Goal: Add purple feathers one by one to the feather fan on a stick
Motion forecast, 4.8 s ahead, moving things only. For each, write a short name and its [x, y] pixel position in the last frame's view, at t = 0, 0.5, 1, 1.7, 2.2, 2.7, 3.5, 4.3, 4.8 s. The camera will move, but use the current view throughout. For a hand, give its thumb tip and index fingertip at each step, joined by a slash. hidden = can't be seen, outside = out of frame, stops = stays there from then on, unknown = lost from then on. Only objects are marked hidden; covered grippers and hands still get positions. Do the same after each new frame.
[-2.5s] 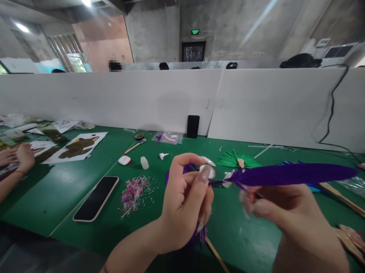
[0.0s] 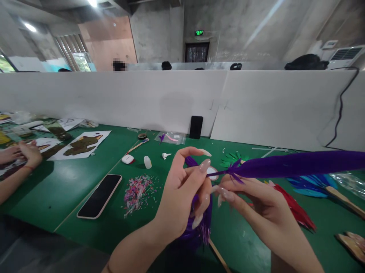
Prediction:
long purple feather: [291, 165] [275, 165] [221, 168] [278, 194] [283, 200] [284, 196] [301, 169] [299, 177] [298, 183]
left hand: [208, 161]/[206, 158] [192, 160]/[195, 155] [174, 156]/[177, 153] [201, 187]/[198, 170] [212, 198]/[206, 184] unknown

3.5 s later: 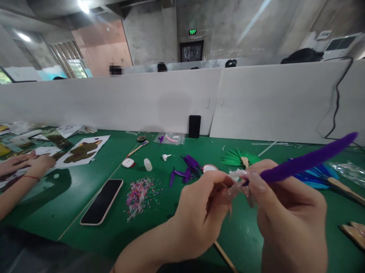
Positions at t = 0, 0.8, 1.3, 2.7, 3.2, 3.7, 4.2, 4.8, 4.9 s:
long purple feather: [297, 165] [295, 173] [294, 180] [289, 177] [292, 172] [284, 166] [277, 168] [258, 162] [251, 161]
left hand: [230, 192]/[234, 189] [218, 184]/[225, 186] [216, 183]/[222, 185] [207, 182]/[217, 185] [218, 182]/[224, 182] [222, 178]/[229, 190] [205, 166]/[208, 180] [168, 180]/[166, 189] [160, 186]/[158, 193]
right hand: [248, 176]/[246, 178] [245, 175]/[240, 175] [240, 179]/[241, 172] [225, 179]/[231, 180] [234, 174]/[239, 176] [238, 179]/[242, 185] [239, 179]/[244, 186] [233, 174]/[238, 186] [229, 173]/[234, 187]

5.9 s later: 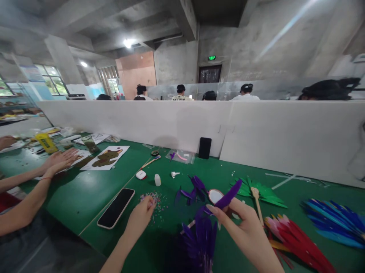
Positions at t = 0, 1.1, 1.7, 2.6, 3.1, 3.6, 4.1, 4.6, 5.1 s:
long purple feather: [225, 200] [224, 221] [223, 226] [208, 234] [216, 265] hidden hidden hidden hidden
purple feather fan on a stick: [200, 244] [200, 244] [200, 244] [200, 244] [200, 244] [200, 253] [197, 253] stops
left hand: [156, 203]/[154, 205] [207, 247]/[202, 264] [200, 245]/[199, 259] [199, 253]/[194, 272] [205, 262]/[204, 268] [190, 218]/[183, 224] [196, 221]/[189, 227] [197, 224]/[191, 227] [197, 225]/[190, 227]
right hand: [211, 206]/[217, 219] [219, 212]/[213, 220] [236, 228]/[230, 226] [244, 226]/[239, 221] outside outside outside/[206, 249] outside/[198, 248] outside/[198, 249]

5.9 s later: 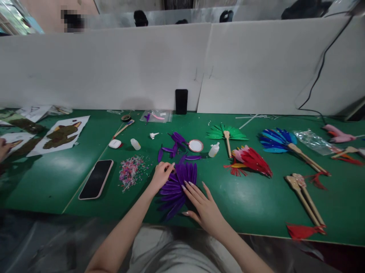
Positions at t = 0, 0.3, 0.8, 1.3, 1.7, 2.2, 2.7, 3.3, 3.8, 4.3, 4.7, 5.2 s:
left hand: [174, 164]/[174, 171] [171, 163]/[172, 171] [182, 169]/[177, 172] [180, 169]/[175, 173] [180, 169]/[175, 174] [178, 165]/[176, 174] [182, 169]/[174, 175] [176, 161]/[174, 169] [170, 157]/[171, 158] [178, 162]/[175, 166] [182, 168]/[174, 174] [181, 167]/[174, 173]
right hand: [186, 209]/[182, 188] [185, 210]/[181, 189] [188, 216]/[182, 195] [188, 216]/[184, 193] stops

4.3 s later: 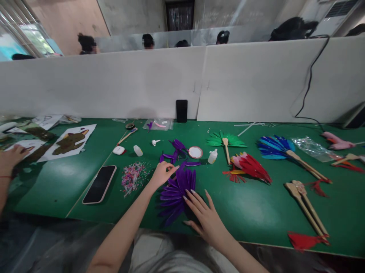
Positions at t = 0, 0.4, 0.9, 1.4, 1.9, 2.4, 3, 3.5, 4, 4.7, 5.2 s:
purple feather fan on a stick: [180, 196] [180, 196] [180, 196] [180, 196] [183, 195] [191, 191] [196, 189] stops
small white glue bottle with nozzle: [212, 156] [212, 156] [212, 156] [212, 156] [212, 156] [212, 156] [212, 156] [212, 156] [212, 156] [213, 156] [210, 179]
left hand: [178, 167]/[176, 171] [182, 173]/[174, 179] [181, 172]/[174, 178] [176, 167]/[175, 175] [183, 161]/[180, 162] [187, 160]/[186, 156] [195, 161]/[193, 164] [199, 164]/[197, 167] [197, 161]/[195, 166] [158, 171]/[161, 173] [174, 195]/[178, 182]
right hand: [190, 217]/[183, 198] [189, 215]/[184, 198] [191, 214]/[185, 198] [193, 213]/[186, 200] [197, 214]/[203, 210] [200, 215]/[202, 212] [195, 207]/[197, 187] [193, 206]/[195, 185] [193, 207]/[194, 186] [207, 157]/[216, 149] [206, 175]/[204, 172]

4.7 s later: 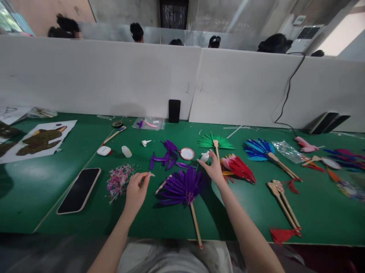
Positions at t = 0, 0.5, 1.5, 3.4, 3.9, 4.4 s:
small white glue bottle with nozzle: [205, 158] [203, 183] [196, 191] hidden hidden hidden
left hand: [150, 175]/[152, 177] [167, 201]/[172, 187] [198, 161]/[204, 178] unknown
right hand: [199, 159]/[208, 151] [200, 180]/[197, 176] [232, 176]/[210, 179] unknown

